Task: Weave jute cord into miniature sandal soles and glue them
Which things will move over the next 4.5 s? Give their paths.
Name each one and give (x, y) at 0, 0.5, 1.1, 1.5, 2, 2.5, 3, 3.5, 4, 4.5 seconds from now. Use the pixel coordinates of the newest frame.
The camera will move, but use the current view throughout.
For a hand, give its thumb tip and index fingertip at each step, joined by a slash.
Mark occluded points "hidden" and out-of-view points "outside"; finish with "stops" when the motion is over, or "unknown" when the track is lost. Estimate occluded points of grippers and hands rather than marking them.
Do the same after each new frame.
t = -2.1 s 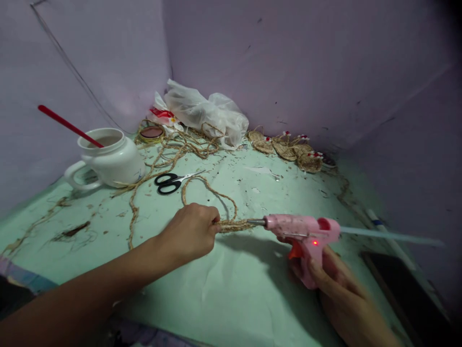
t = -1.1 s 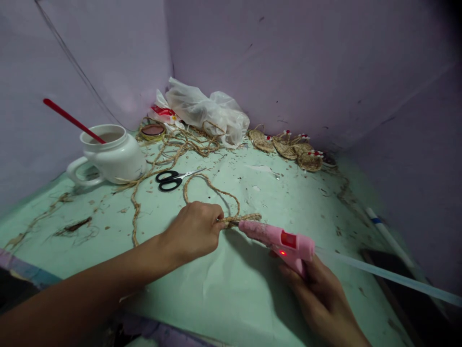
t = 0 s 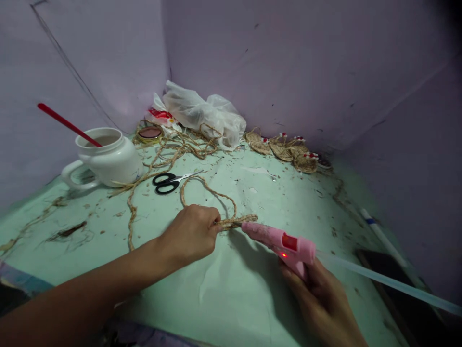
pink hot glue gun: (284, 245) (290, 245) (298, 243) (297, 243) (298, 242) (296, 243) (291, 244) (287, 245) (306, 205) (295, 207)
braided jute sole with cord tail: (232, 224) (233, 223) (234, 223) (235, 222) (234, 223) (234, 223) (234, 223) (234, 223) (232, 226) (226, 233)
left hand: (218, 225)/(217, 232) (218, 226)/(217, 231) (218, 225)/(218, 231) (219, 226)/(218, 232) (218, 225)/(218, 232) (218, 226)/(218, 232) (218, 226)/(217, 231) (218, 225)/(218, 231) (214, 230)/(208, 239) (205, 237)/(209, 239)
right hand: (282, 265)/(279, 265) (286, 265)/(285, 268) (293, 264)/(291, 259) (291, 265)/(289, 258) (291, 262)/(288, 256) (290, 263)/(288, 261) (286, 265)/(285, 265) (284, 265)/(281, 265) (304, 214)/(303, 222) (252, 236)/(243, 224)

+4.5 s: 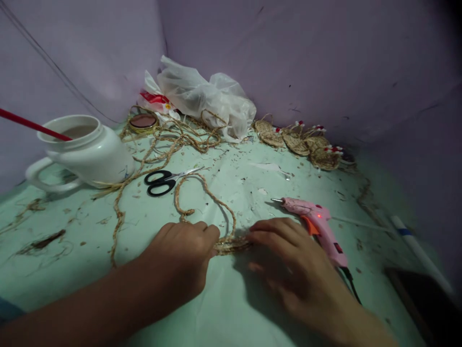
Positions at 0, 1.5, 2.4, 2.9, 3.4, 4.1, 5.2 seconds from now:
braided jute sole with cord tail: (230, 247) (238, 249) (239, 251) (235, 250) stops
left hand: (204, 249)/(210, 250) (221, 253)/(227, 248) (219, 253)/(229, 248) (215, 251)/(223, 252) stops
right hand: (262, 256)/(251, 239) (260, 262)/(251, 252) (266, 260)/(254, 255) (265, 259)/(254, 257) (265, 257)/(252, 255) (266, 259)/(247, 250) (265, 260)/(244, 254)

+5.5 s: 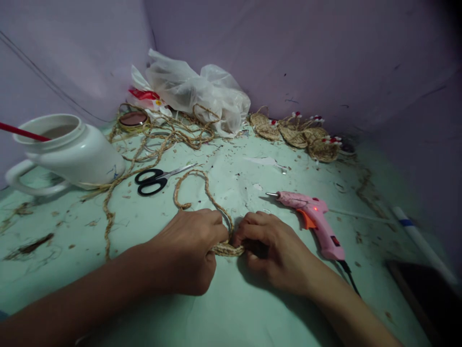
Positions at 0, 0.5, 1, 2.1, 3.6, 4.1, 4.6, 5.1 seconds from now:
pink hot glue gun: (313, 211) (313, 211) (313, 211) (313, 211) (321, 246) (308, 253) (291, 255) (293, 255)
braided jute sole with cord tail: (227, 250) (228, 249) (227, 250) (229, 249) (220, 231) (220, 232) stops
left hand: (207, 252)/(217, 253) (206, 252)/(214, 254) (206, 253)/(214, 254) (213, 253)/(219, 251) (202, 235)/(204, 232) (203, 235)/(205, 236) stops
right hand: (257, 256)/(236, 253) (258, 253)/(244, 248) (258, 255)/(243, 251) (259, 257)/(244, 251) (314, 274)/(300, 249) (310, 274)/(291, 256) (294, 274)/(279, 258) (295, 276)/(282, 262)

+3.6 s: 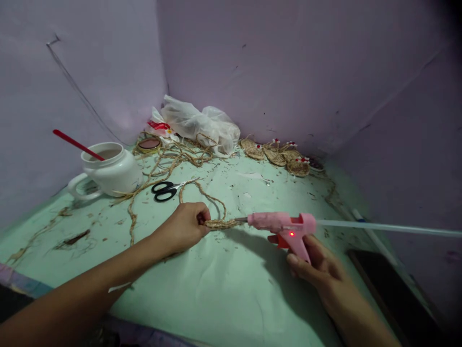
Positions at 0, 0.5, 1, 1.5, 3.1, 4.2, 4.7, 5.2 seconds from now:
pink hot glue gun: (287, 227) (280, 234) (270, 237) (271, 236) (294, 232) (302, 213) (298, 217) (298, 217)
braided jute sole with cord tail: (220, 225) (220, 226) (217, 226) (217, 226) (224, 225) (225, 224) (219, 239) (207, 246)
left hand: (206, 228)/(207, 226) (207, 229)/(209, 230) (206, 229)/(208, 230) (205, 229)/(208, 230) (207, 229)/(207, 230) (208, 231)/(208, 232) (193, 238)/(182, 245) (122, 223)/(136, 222)
right hand: (285, 249)/(278, 236) (283, 249)/(272, 242) (273, 252)/(264, 244) (274, 253)/(266, 247) (295, 247)/(287, 240) (306, 220)/(298, 231) (267, 205)/(265, 206) (229, 252)/(208, 247)

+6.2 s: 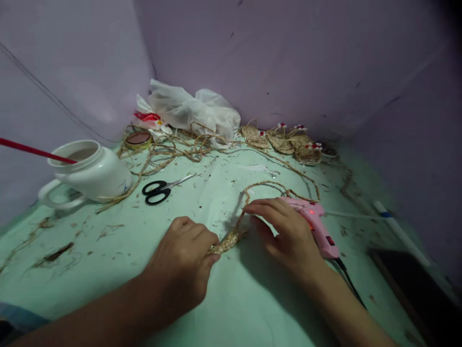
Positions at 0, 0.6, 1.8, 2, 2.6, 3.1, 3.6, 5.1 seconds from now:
braided jute sole with cord tail: (226, 243) (226, 240) (219, 255) (220, 256) (213, 257) (211, 258) (210, 259) (228, 256)
left hand: (213, 249)/(216, 254) (205, 245)/(212, 255) (186, 257)/(193, 265) (187, 258)/(193, 266) (187, 262)/(193, 266) (189, 263)/(195, 265) (191, 264)/(199, 261) (210, 260)/(214, 266)
right hand: (260, 217)/(244, 212) (243, 217)/(234, 218) (248, 247)/(231, 248) (248, 247)/(234, 252) (221, 266)/(216, 251) (221, 263)/(215, 257) (222, 263)/(214, 259) (249, 248)/(235, 251)

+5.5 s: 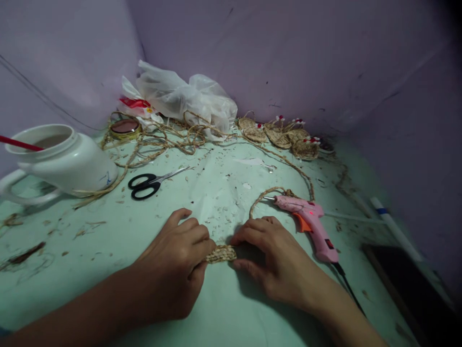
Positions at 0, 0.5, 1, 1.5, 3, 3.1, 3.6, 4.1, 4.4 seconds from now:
braided jute sole with cord tail: (221, 254) (221, 253) (217, 256) (194, 254) (208, 251) (214, 253) stops
left hand: (204, 258)/(215, 261) (204, 256)/(214, 263) (204, 257)/(208, 265) (191, 258)/(195, 253) (200, 256)/(205, 257) (201, 256)/(206, 254) (198, 257)/(204, 253) stops
right hand: (236, 261)/(230, 248) (232, 258)/(229, 252) (230, 257)/(223, 252) (213, 259)/(207, 252) (222, 258)/(215, 213) (234, 256)/(233, 208) (238, 252)/(229, 243) stops

